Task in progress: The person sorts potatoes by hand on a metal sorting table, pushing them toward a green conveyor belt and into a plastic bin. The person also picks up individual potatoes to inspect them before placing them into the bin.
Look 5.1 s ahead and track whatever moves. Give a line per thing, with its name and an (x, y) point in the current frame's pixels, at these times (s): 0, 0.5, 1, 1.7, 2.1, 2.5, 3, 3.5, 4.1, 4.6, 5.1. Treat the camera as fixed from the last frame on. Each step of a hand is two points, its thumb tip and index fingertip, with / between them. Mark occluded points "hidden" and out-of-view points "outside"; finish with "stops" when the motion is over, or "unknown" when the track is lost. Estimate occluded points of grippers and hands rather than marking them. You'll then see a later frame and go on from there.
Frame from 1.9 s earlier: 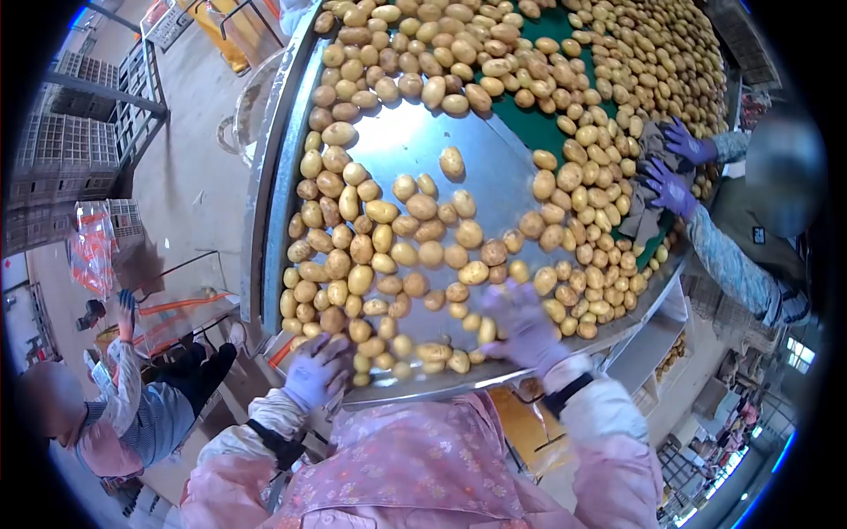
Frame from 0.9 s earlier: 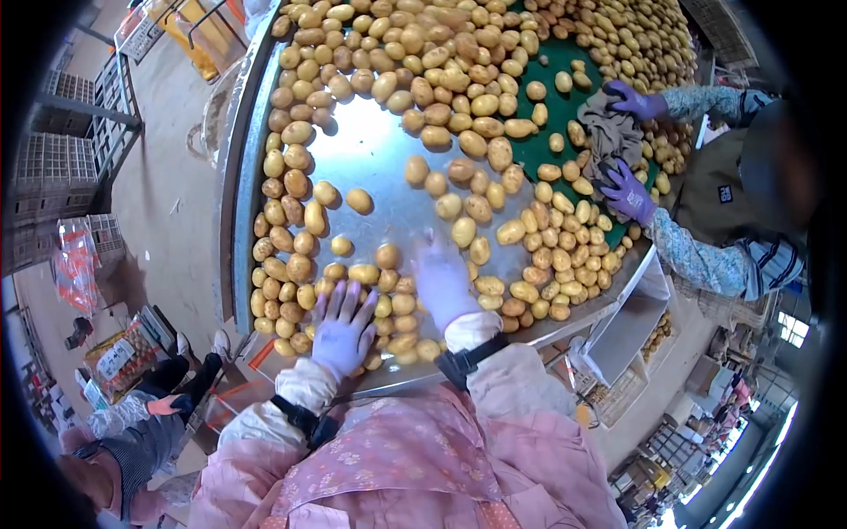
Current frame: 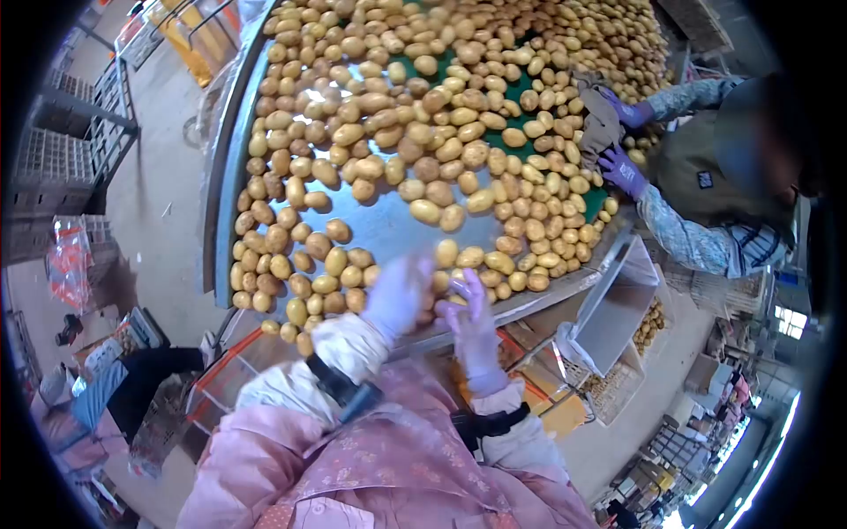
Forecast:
left hand: (428, 271)/(425, 269) (287, 309)/(288, 286) (307, 304)/(308, 277) (294, 262)/(287, 248) (339, 321)/(342, 301) (296, 315)/(292, 296) (315, 229)/(318, 206) (303, 318)/(299, 310) (317, 212)/(325, 192) (379, 338)/(398, 309) (287, 298)/(289, 280)
right hand: (462, 306)/(465, 283) (621, 320)/(629, 311) (421, 250)/(410, 224) (411, 286)/(407, 256) (441, 280)/(440, 261) (300, 282)/(295, 266) (603, 324)/(607, 307) (366, 297)/(363, 262) (351, 257)/(351, 241) (415, 278)/(412, 274) (353, 291)/(350, 271)

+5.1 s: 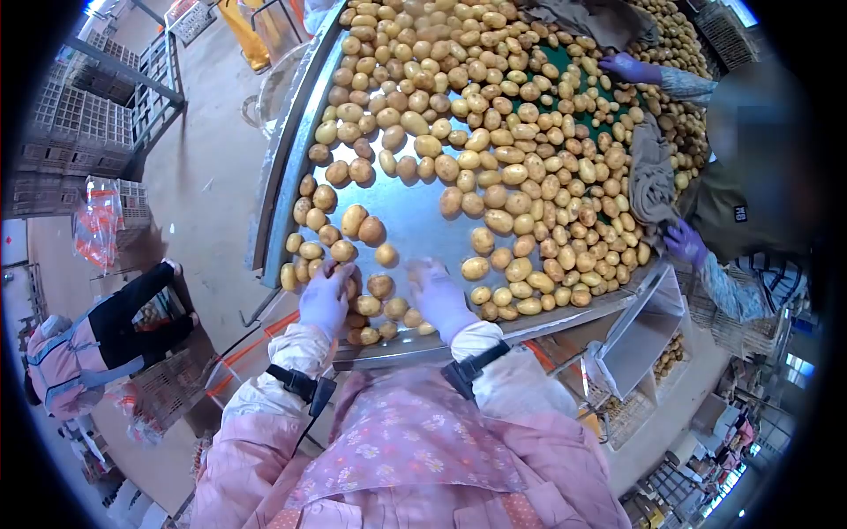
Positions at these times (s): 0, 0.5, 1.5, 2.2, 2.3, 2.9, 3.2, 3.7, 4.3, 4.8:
left hand: (341, 284)/(346, 268) (481, 377)/(492, 358) (324, 285)/(329, 266) (397, 260)/(401, 252) (439, 271)/(448, 273) (349, 293)/(356, 269) (361, 118)/(354, 92) (375, 278)/(374, 249) (403, 227)/(404, 218) (362, 173)/(365, 157)
right hand: (410, 286)/(408, 265) (514, 343)/(490, 331) (496, 206)/(507, 176) (457, 302)/(462, 269) (452, 300)/(454, 275) (446, 286)/(440, 262) (419, 74)/(427, 53) (487, 270)/(487, 248) (419, 170)/(415, 155) (509, 229)/(501, 226)

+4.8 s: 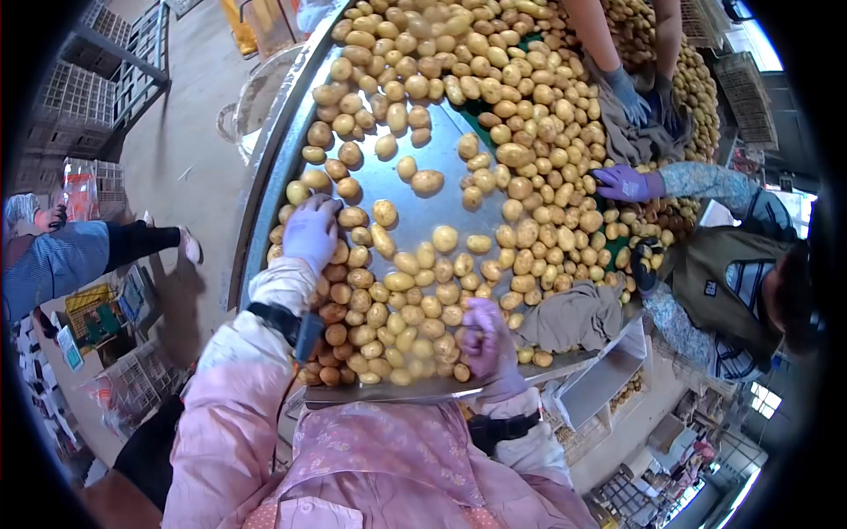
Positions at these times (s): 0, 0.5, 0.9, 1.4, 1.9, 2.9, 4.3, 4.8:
handful of small yellow potatoes: (472, 340) (476, 369) (479, 390) hidden hidden hidden hidden hidden
left hand: (340, 226)/(344, 208) (405, 308)/(424, 289) (465, 367)/(471, 347) (520, 321)/(525, 304) (500, 340)/(503, 325) (400, 307)/(410, 287) (300, 280)/(302, 254) (355, 335)/(359, 303)
right hand: (484, 309)/(477, 301) (460, 277)/(467, 264) (496, 389)/(488, 372) (553, 448)/(558, 440) (561, 401)/(561, 387) (441, 292)/(443, 282) (448, 197)/(470, 163) (483, 341)/(496, 311)

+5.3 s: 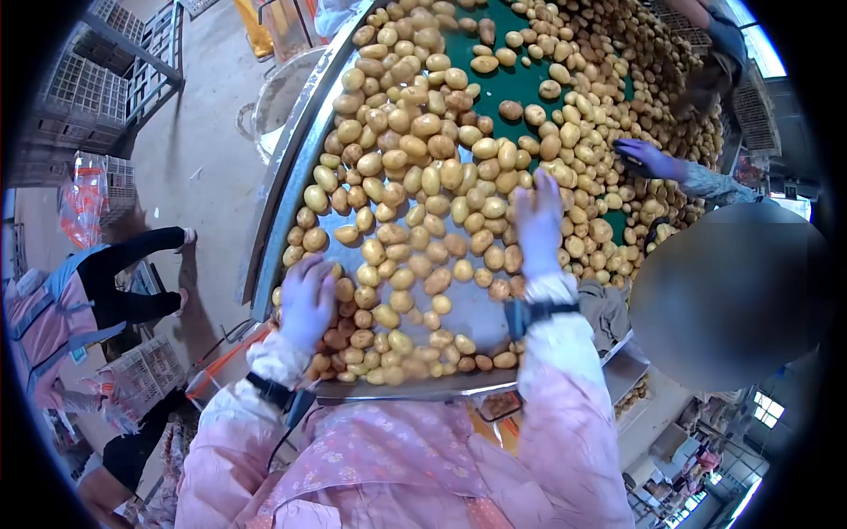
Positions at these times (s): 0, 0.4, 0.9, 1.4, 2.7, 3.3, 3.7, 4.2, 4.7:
left hand: (334, 282)/(334, 266) (371, 286)/(369, 262) (377, 292)/(369, 267) (454, 331)/(471, 315) (396, 385)/(414, 362) (376, 231)/(389, 208) (373, 265)/(385, 237) (462, 351)/(476, 326) (374, 393)/(399, 384)
right hand: (504, 200)/(518, 180) (467, 321)/(473, 294) (448, 321)/(450, 303) (483, 397)/(491, 379) (443, 338)/(468, 308) (428, 159)/(436, 130) (467, 347)/(471, 319) (501, 377)/(496, 355) (559, 397)/(572, 385)

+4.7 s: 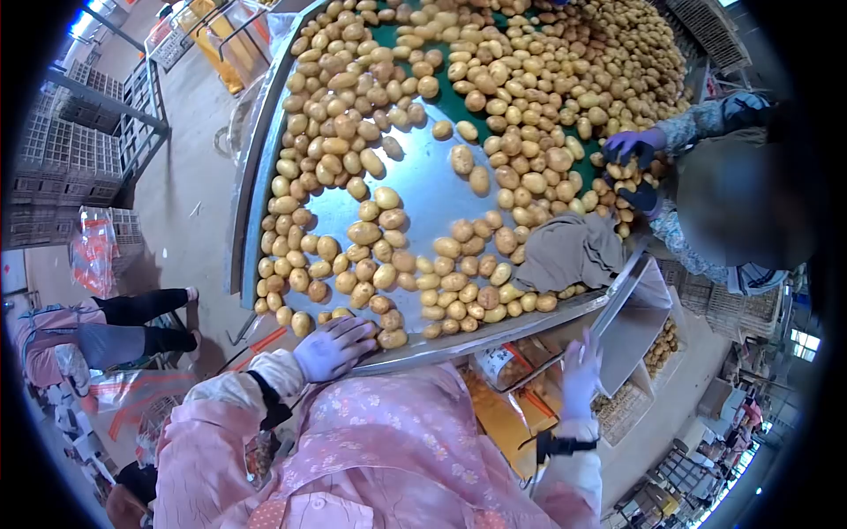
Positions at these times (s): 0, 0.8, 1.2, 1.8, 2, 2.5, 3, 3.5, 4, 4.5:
small yellow potato: hidden hidden hidden hidden (485, 378) (551, 336) hidden hidden hidden hidden
handful of small yellow potatoes: hidden hidden hidden hidden hidden hidden hidden (421, 278) (460, 356) hidden
left hand: (355, 360)/(377, 346) (336, 284)/(338, 257) (344, 296)/(337, 278) (341, 251)/(341, 228) (406, 298)/(406, 272) (330, 240)/(342, 214) (330, 256)/(332, 245) (337, 270)/(345, 249) (433, 337)/(432, 310) (453, 359)/(455, 343)
right hand: (563, 346)/(576, 331) (326, 159)/(331, 124) (441, 307)/(443, 281) (560, 387)/(570, 373) (496, 356)/(498, 337) (554, 330)/(562, 317) (388, 237)/(385, 217) (420, 258)/(411, 261) (474, 342)/(455, 328) (599, 402)/(599, 389)

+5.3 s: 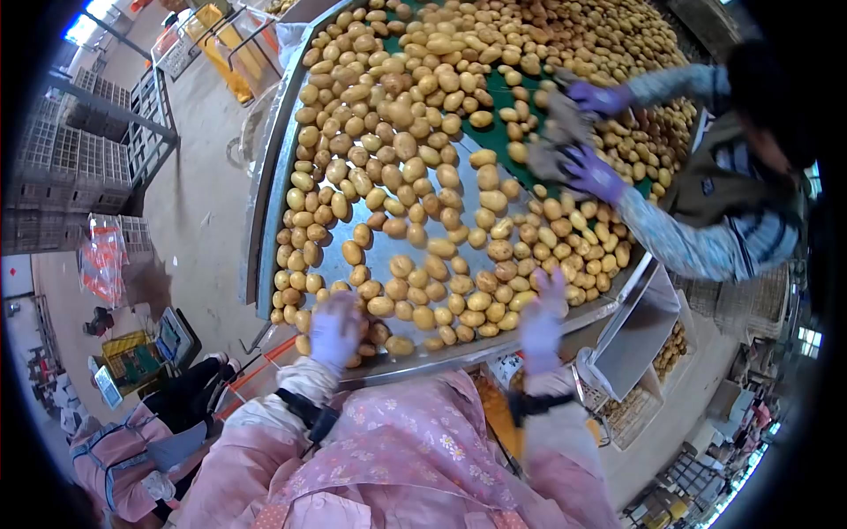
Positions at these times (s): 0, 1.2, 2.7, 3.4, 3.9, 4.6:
left hand: (358, 317)/(359, 305) (321, 344)/(325, 315) (393, 359)/(412, 342) (336, 343)/(346, 318) (353, 305)/(347, 292) (402, 274)/(407, 254)
right hand: (534, 299)/(544, 277) (426, 318)/(427, 287) (635, 337)/(634, 330) (469, 244)/(470, 209) (431, 304)/(424, 274) (440, 235)/(440, 220)

